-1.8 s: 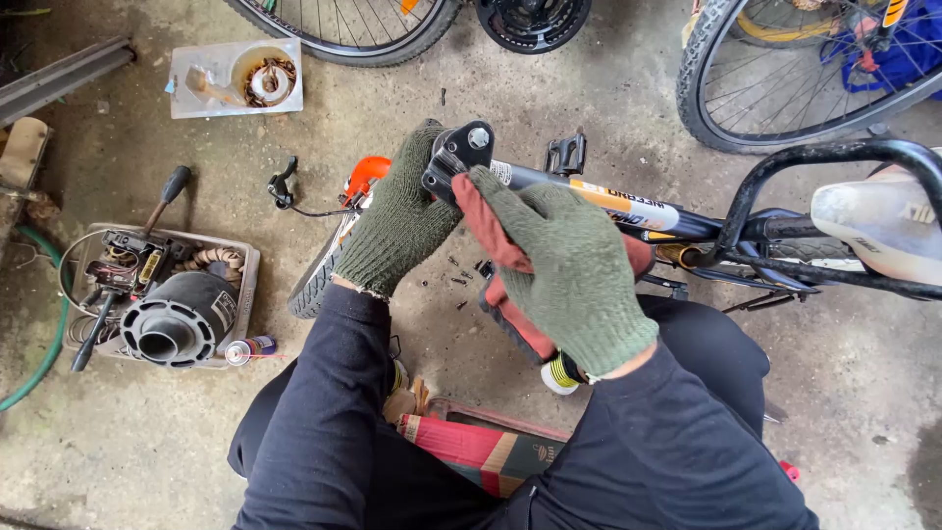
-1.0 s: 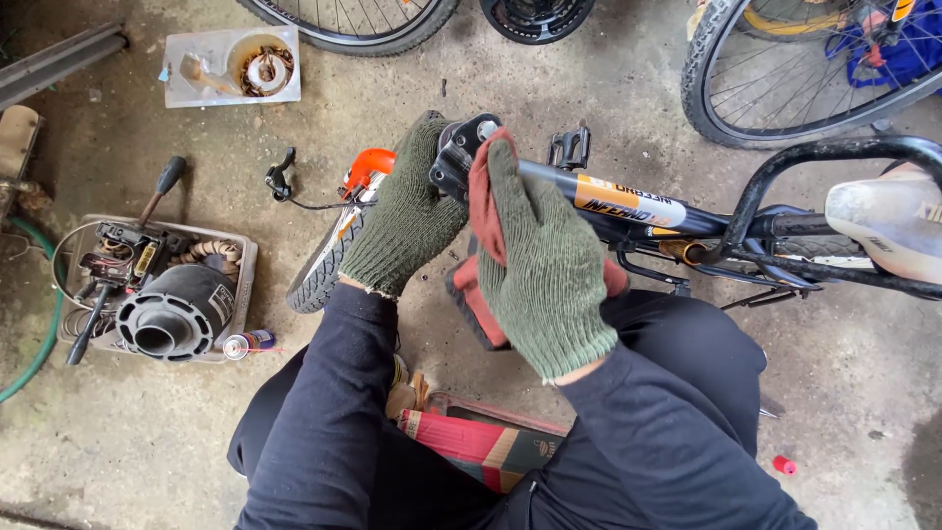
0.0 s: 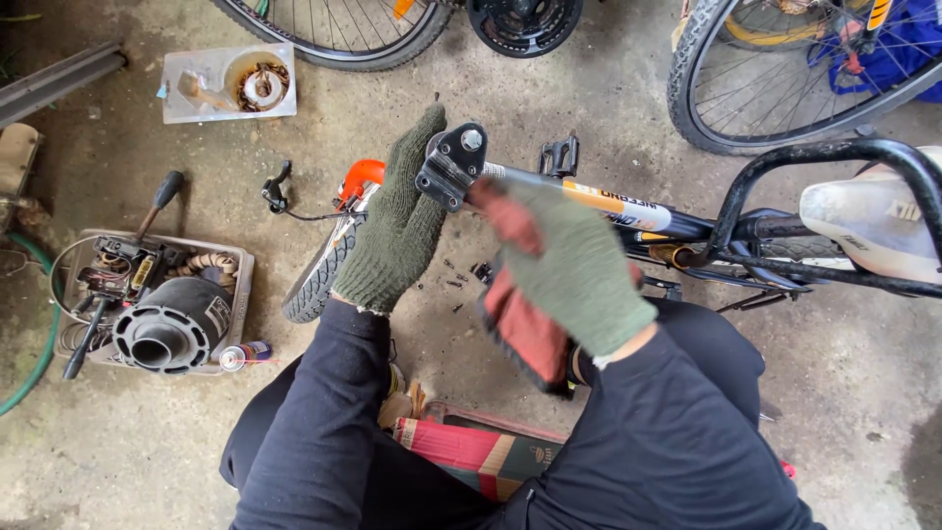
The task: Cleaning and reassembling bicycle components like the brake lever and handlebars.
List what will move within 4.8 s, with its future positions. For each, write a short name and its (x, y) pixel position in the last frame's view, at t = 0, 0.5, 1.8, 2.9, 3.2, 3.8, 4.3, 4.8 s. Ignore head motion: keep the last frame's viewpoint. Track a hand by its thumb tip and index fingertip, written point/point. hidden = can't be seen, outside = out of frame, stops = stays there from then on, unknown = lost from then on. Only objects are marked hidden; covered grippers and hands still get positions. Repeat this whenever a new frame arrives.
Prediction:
rust-red cleaning cloth: (518, 287) (533, 178) (553, 252) (539, 285) (517, 327) (604, 253) (548, 225) (539, 195)
small black and orange Inferno bicycle: (640, 218) (640, 227) (670, 235) stops
left hand: (453, 182)/(447, 123) (455, 196)/(438, 122) (513, 288)/(500, 234) (464, 293)/(484, 236) (463, 313)/(500, 262) (521, 306)/(550, 247) (487, 241)/(510, 187) (487, 206)/(480, 174)
right hand: (511, 246)/(494, 179) (473, 179)/(472, 127) (614, 199)/(591, 171) (593, 312)/(627, 275) (569, 343)/(526, 275) (683, 218)/(687, 175) (551, 138)/(635, 35) (593, 223)/(607, 189)

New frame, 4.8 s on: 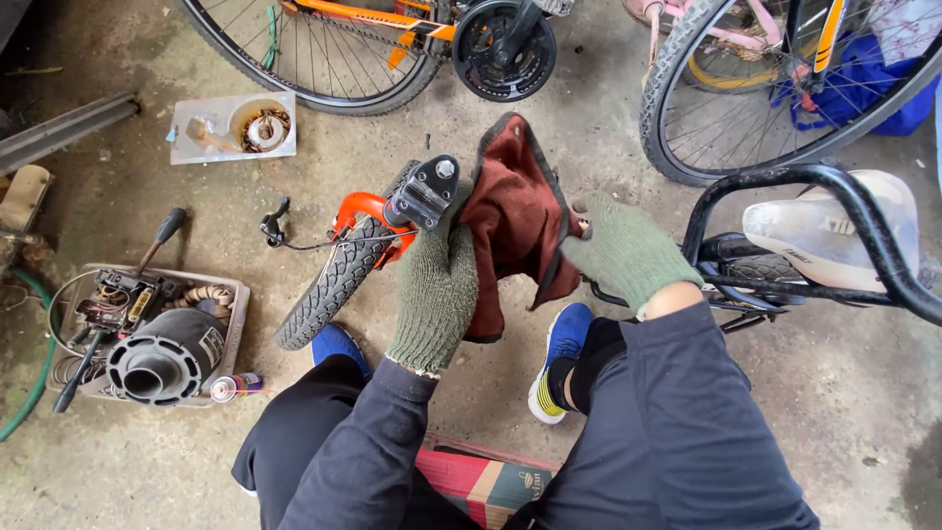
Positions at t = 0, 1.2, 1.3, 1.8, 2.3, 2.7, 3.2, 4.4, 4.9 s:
rust-red cleaning cloth: (515, 213) (529, 209) (530, 212) (536, 228) (542, 229) (527, 253) (592, 235) (581, 235) (557, 250)
left hand: (465, 223)/(459, 195) (488, 226)/(472, 199) (492, 225)/(474, 197) (491, 219)/(472, 203) (483, 245)/(470, 192) (487, 222)/(462, 208) (475, 225)/(408, 150) (473, 213)/(448, 163) (473, 212)/(453, 167)
right hand: (568, 240)/(582, 208) (524, 278)/(568, 273) (518, 278)/(561, 274) (588, 261)/(604, 272) (603, 152)/(634, 93) (571, 244)/(573, 217) (481, 239)/(496, 188) (466, 255)/(469, 204) (535, 240)/(559, 221)

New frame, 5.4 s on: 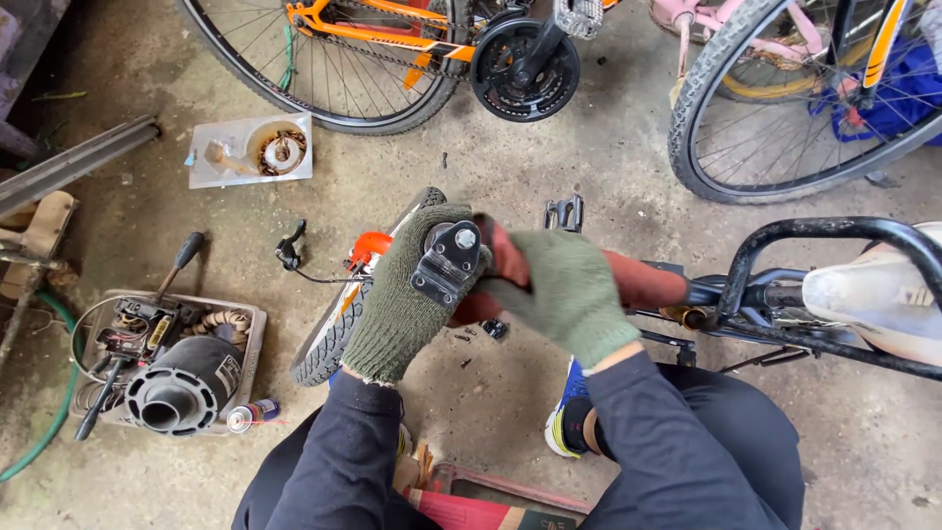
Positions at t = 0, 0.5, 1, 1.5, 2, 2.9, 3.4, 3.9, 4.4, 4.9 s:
rust-red cleaning cloth: (567, 277) (575, 285) (551, 276) (553, 262) (608, 281) (601, 295) (521, 268) (593, 259) (557, 286) (560, 274)
left hand: (476, 261)/(465, 222) (490, 266)/(468, 219) (468, 265)/(453, 214) (488, 268)/(467, 199) (485, 244)/(473, 208) (494, 247)/(476, 217) (479, 241)/(468, 206) (486, 250)/(472, 219) (487, 247)/(463, 215) (489, 250)/(479, 202)
right hand: (488, 284)/(508, 249) (605, 259)/(605, 267) (577, 263)/(596, 259) (462, 275)/(473, 234) (642, 266)/(652, 261) (608, 229)/(622, 254) (475, 213)/(459, 196) (558, 289)/(610, 251) (504, 202)/(511, 236) (456, 283)/(481, 247)

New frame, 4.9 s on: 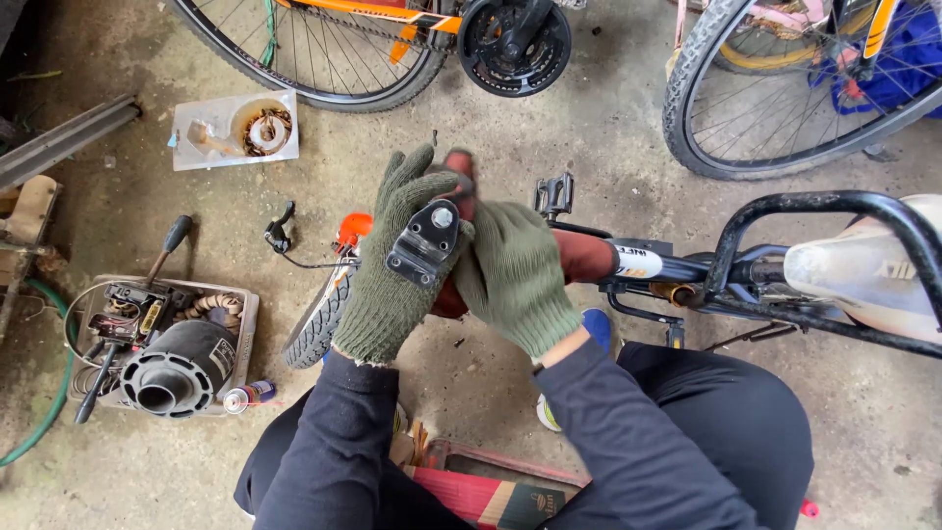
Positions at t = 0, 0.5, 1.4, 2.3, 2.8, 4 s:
rust-red cleaning cloth: (545, 253) (596, 263) (497, 266) (487, 259) (574, 272) (497, 268)
right hand: (439, 266)/(464, 228) (623, 237)/(639, 249) (505, 230)/(523, 205) (475, 241)/(509, 214) (595, 265)/(616, 243) (536, 220)/(512, 214)

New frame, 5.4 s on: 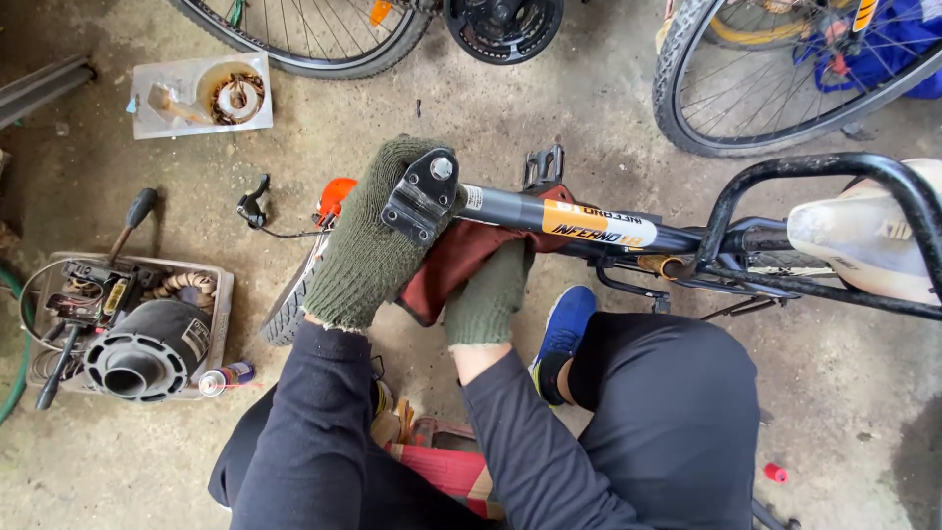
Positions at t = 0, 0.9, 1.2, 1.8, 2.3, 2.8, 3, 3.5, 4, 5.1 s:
rust-red cleaning cloth: (464, 253) (460, 257) (472, 245) (511, 135) (387, 173) (354, 211) (366, 204) (358, 208) (368, 207) (359, 215)
small black and orange Inferno bicycle: (633, 233) (616, 229) (618, 237) (621, 242) (607, 234) (602, 237) (609, 234) (615, 231) (616, 237) (598, 254)
left hand: (452, 198)/(439, 158) (473, 208)/(446, 158) (469, 222)/(439, 152) (418, 205)/(399, 131) (445, 198)/(443, 147) (468, 204)/(478, 175) (438, 208)/(448, 188) (455, 200)/(462, 202) (434, 224)/(430, 199) (413, 226)/(396, 244)
right hand: (508, 233)/(487, 215) (444, 256)/(461, 209) (458, 253)/(437, 247) (492, 207)/(487, 158) (431, 226)/(405, 187) (399, 206)/(356, 158) (427, 243)/(391, 181) (427, 219)/(384, 155) (419, 235)/(389, 153) (424, 240)/(387, 156)

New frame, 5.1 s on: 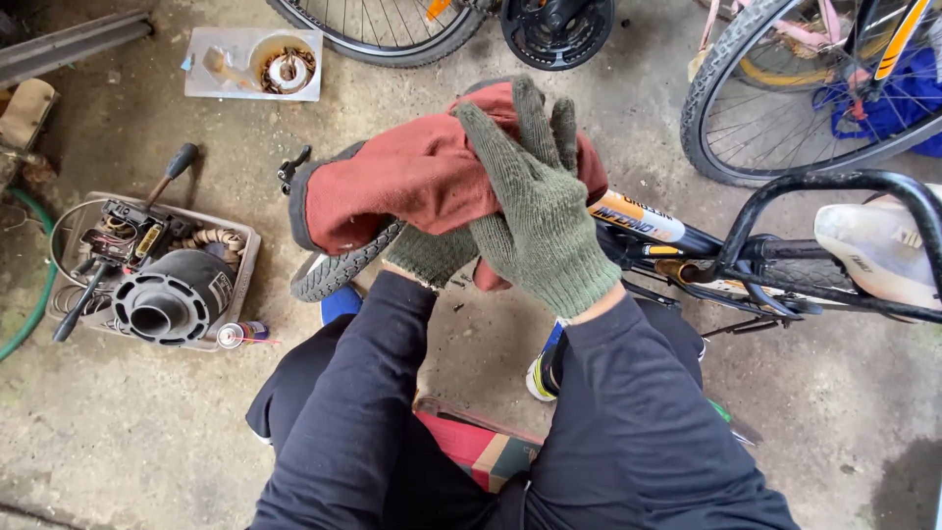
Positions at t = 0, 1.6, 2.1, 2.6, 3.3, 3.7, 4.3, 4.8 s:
rust-red cleaning cloth: (427, 174) (425, 184) (562, 218) (486, 139) (479, 142) (511, 106) (640, 121) (602, 185)
small black and orange Inferno bicycle: (655, 228) (653, 230) (680, 237) (662, 224) (660, 224) (662, 213) (687, 229) (687, 229)
left hand: (484, 185)/(466, 200) (456, 156)/(513, 163) (520, 171)/(511, 119) (516, 145)/(499, 113) (488, 166)/(482, 108) (482, 177)/(484, 105) (489, 154)/(468, 99) (580, 319)/(553, 194)
right hand: (479, 207)/(467, 119) (449, 189)/(454, 142) (539, 232)/(543, 186) (507, 109)/(506, 76) (508, 137)/(516, 107) (549, 99)/(536, 81) (543, 160)/(562, 115) (538, 255)/(578, 181)

